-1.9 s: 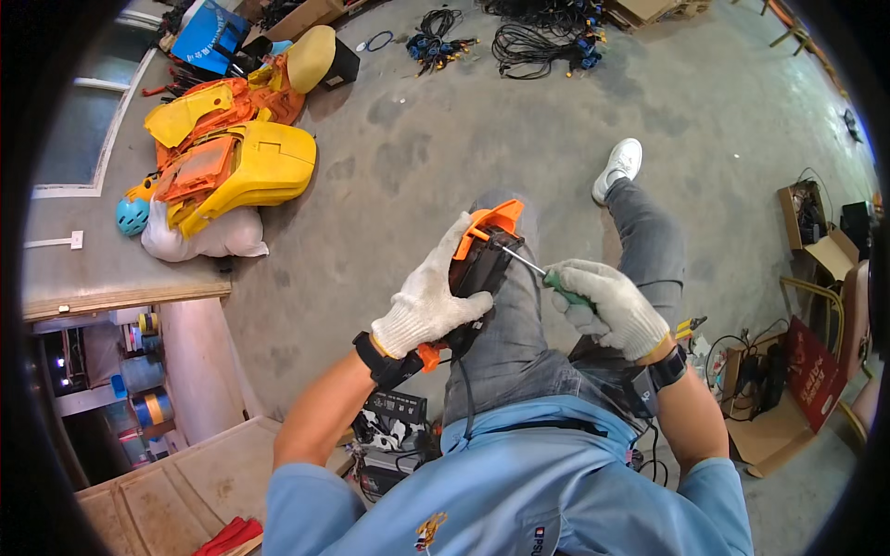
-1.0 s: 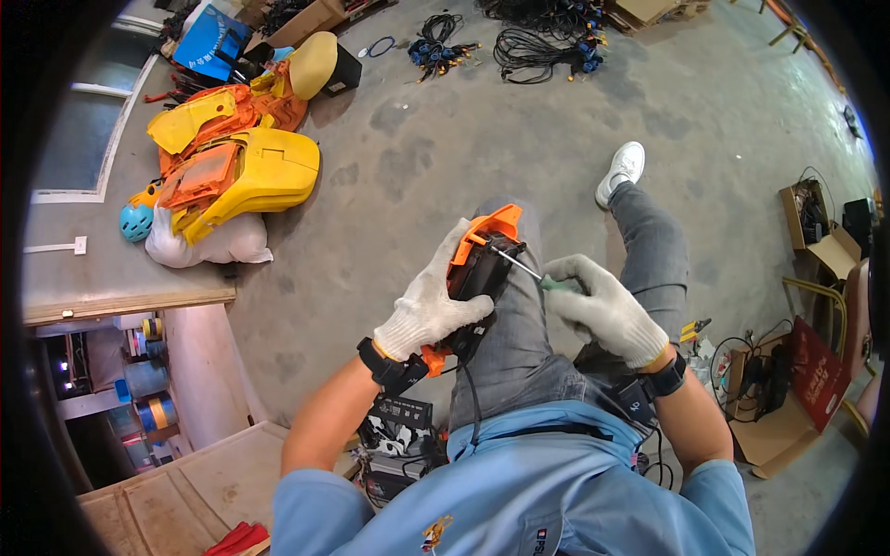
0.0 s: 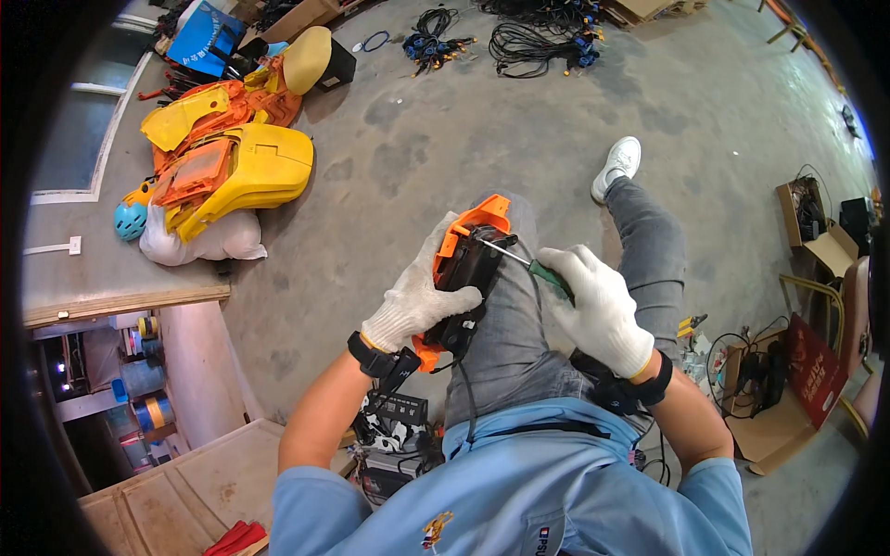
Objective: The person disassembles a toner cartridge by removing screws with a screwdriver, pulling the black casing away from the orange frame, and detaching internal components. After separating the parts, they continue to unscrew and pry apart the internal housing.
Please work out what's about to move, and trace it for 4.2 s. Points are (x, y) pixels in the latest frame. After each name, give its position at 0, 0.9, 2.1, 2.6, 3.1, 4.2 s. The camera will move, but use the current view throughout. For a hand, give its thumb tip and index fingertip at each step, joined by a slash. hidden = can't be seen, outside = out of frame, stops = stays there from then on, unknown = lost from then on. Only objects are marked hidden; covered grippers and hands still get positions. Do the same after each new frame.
orange and black cartridge assembly: (463, 279) (463, 280) (466, 280) (456, 244) (470, 199) (521, 286)
green-handled screwdriver: (533, 267) (537, 268) (533, 277) (567, 273) (573, 277) (613, 248)
left hand: (480, 298)/(448, 219) (480, 299)/(451, 217) (482, 300)/(450, 213) (469, 281)/(454, 203) (502, 241)/(488, 186) (399, 241)/(496, 258)
right hand: (544, 290)/(543, 255) (553, 293)/(547, 256) (545, 275)/(528, 290) (543, 292)/(543, 283) (569, 266)/(546, 248) (597, 268)/(590, 242)

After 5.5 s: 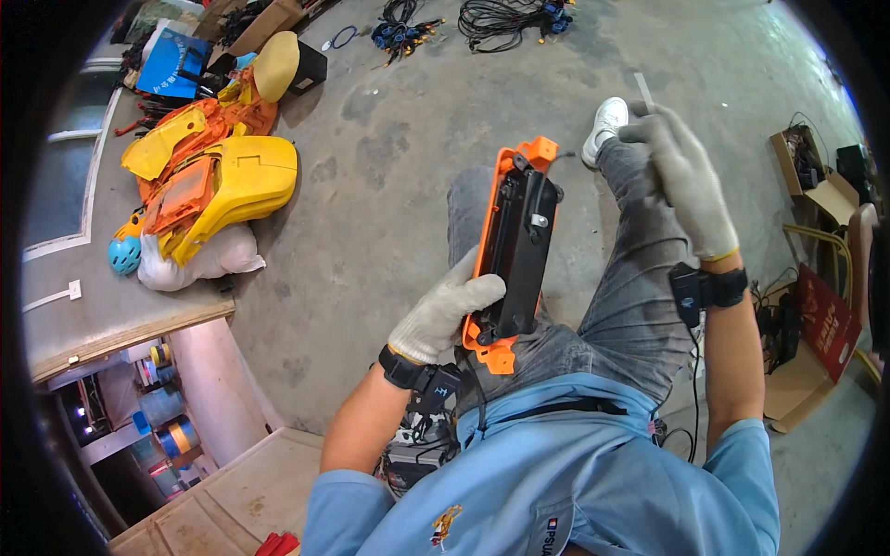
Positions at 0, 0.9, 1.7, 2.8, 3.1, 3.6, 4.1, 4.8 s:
orange and black cartridge assembly: (513, 253) (446, 184) (445, 194) (531, 188) (533, 200) (538, 201) stops
green-handled screwdriver: (654, 122) (643, 239) (626, 237) (691, 200) (579, 279) stops
left hand: (506, 282)/(524, 250) (421, 186)/(460, 201) (413, 188)/(456, 211) (524, 202)/(539, 191) (532, 230)/(530, 196) (538, 235)/(532, 199) (543, 236)/(532, 197) (547, 241)/(530, 195)
right hand: (639, 125)/(625, 119) (630, 230)/(629, 242) (617, 238)/(619, 244) (662, 212)/(662, 206) (546, 313)/(550, 299) (548, 306)/(551, 288) stops

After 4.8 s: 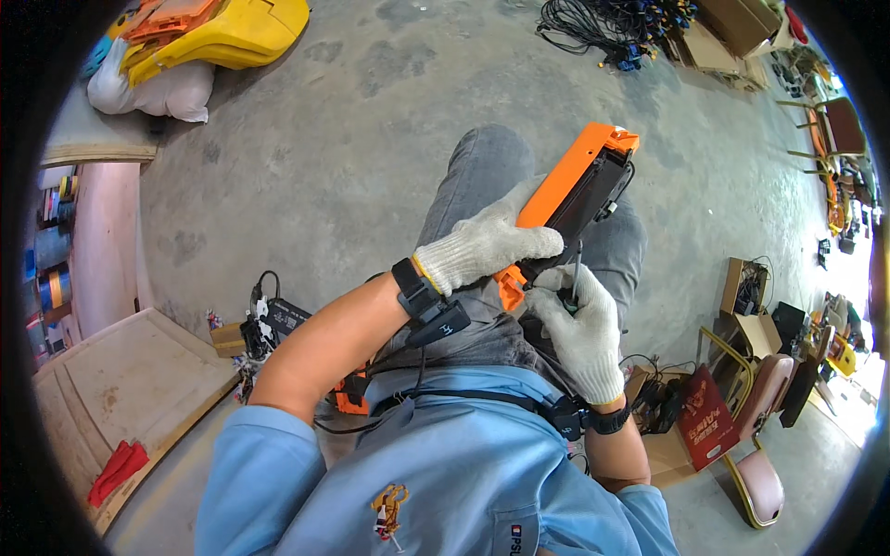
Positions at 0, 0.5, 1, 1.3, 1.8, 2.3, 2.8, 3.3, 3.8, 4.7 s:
orange and black cartridge assembly: (572, 208) (572, 209) (581, 217) (580, 209) (582, 193) (585, 190) (586, 201) (589, 210) (585, 209) (575, 212)
green-handled screwdriver: (573, 296) (569, 290) (577, 285) (579, 279) (578, 265) (609, 270) (608, 322) (598, 327) (590, 318) (589, 315)
left hand: (561, 244)/(552, 192) (560, 249)/(550, 182) (566, 277)/(564, 188) (571, 269)/(562, 199) (566, 262)/(551, 177) (573, 248)/(557, 174) (579, 244)/(555, 192) (583, 251)/(560, 196) (578, 252)/(554, 196) (570, 254)/(558, 205)
right hand: (533, 298)/(543, 290) (525, 297)/(538, 290) (522, 296)/(565, 280) (522, 293)/(568, 275) (521, 281)/(570, 261) (586, 278)/(603, 240) (603, 345)/(613, 308) (598, 343)/(605, 318) (592, 337)/(597, 311) (591, 342)/(598, 317)

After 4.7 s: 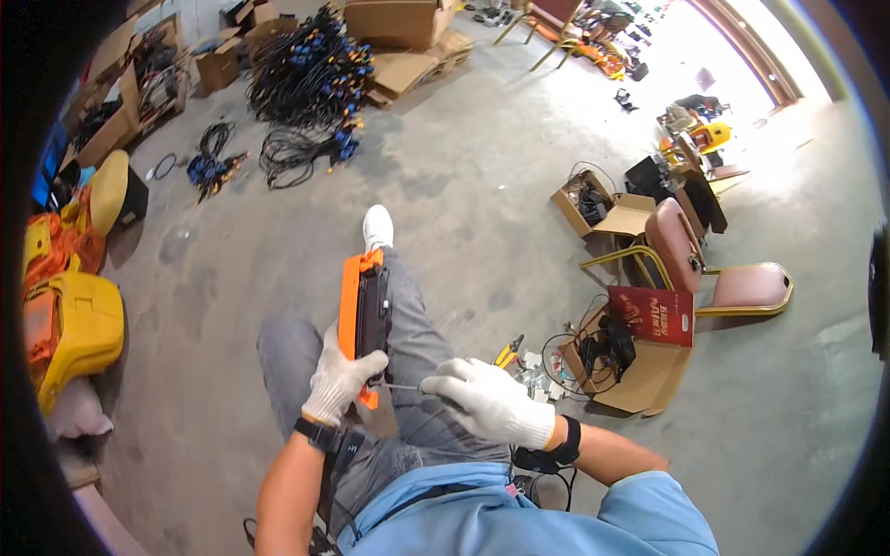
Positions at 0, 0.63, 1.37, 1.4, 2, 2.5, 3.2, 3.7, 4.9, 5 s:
right hand: (447, 403)/(430, 386) (446, 407)/(432, 381) (457, 401)/(449, 378) (461, 400)/(451, 378) (450, 403)/(436, 370) (446, 397)/(431, 394) (449, 401)/(425, 377) (449, 406)/(431, 376) (458, 401)/(426, 383) (440, 392)/(416, 369)

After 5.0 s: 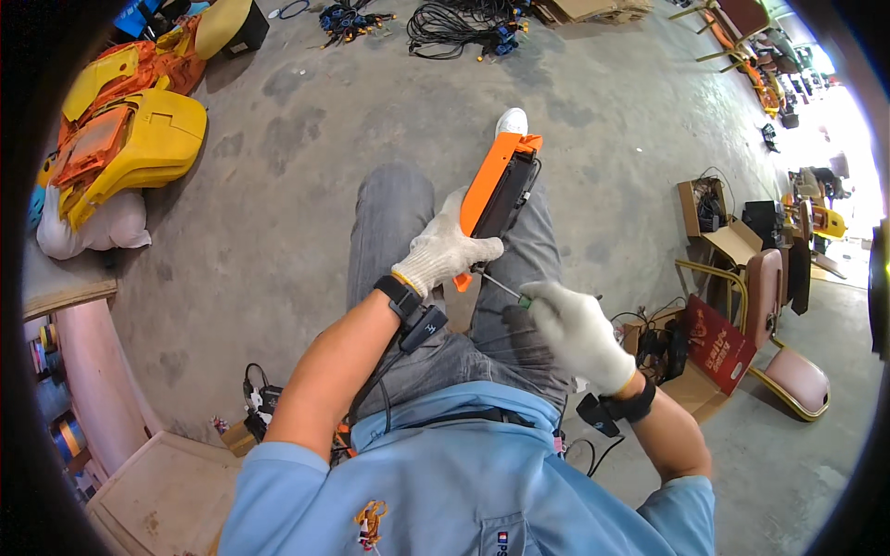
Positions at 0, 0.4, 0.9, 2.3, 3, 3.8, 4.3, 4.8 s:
right hand: (537, 311)/(525, 278) (533, 336)/(538, 297) (535, 324)/(524, 291) (551, 323)/(541, 289) (552, 316)/(545, 299) (549, 305)/(534, 310) (551, 334)/(529, 295) (536, 310)/(525, 296)

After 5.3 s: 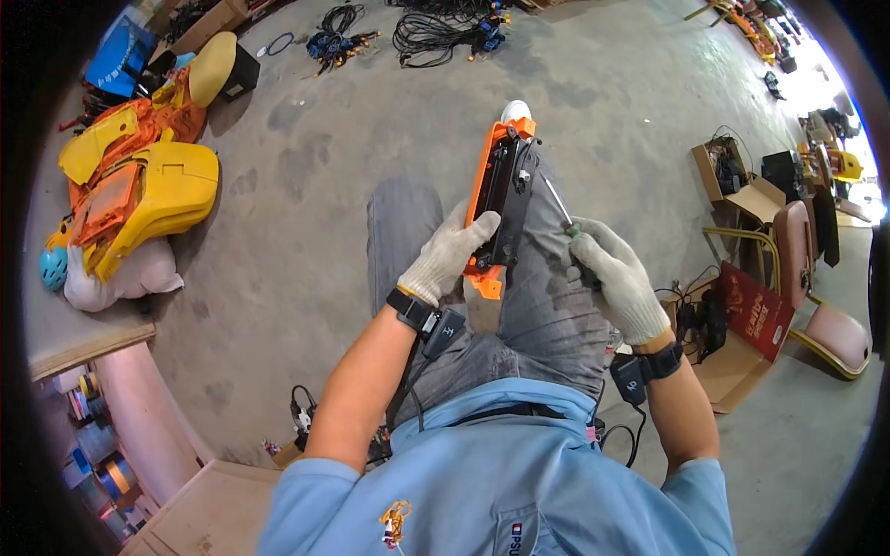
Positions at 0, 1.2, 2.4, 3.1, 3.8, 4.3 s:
orange and black cartridge assembly: (501, 204) (513, 220) (485, 246) stops
green-handled screwdriver: (572, 228) (552, 208) (521, 235) (601, 213) (566, 241) hidden
left hand: (496, 215)/(492, 207) (502, 231)/(499, 202) (502, 230)/(476, 190) (496, 234)/(480, 198) (489, 257)/(468, 219) (509, 262)/(468, 230)
right hand: (582, 233)/(563, 231) (518, 234)/(552, 203) (488, 271)/(513, 235) (602, 216)/(589, 222) (554, 237)/(556, 244) (545, 227)/(544, 235)

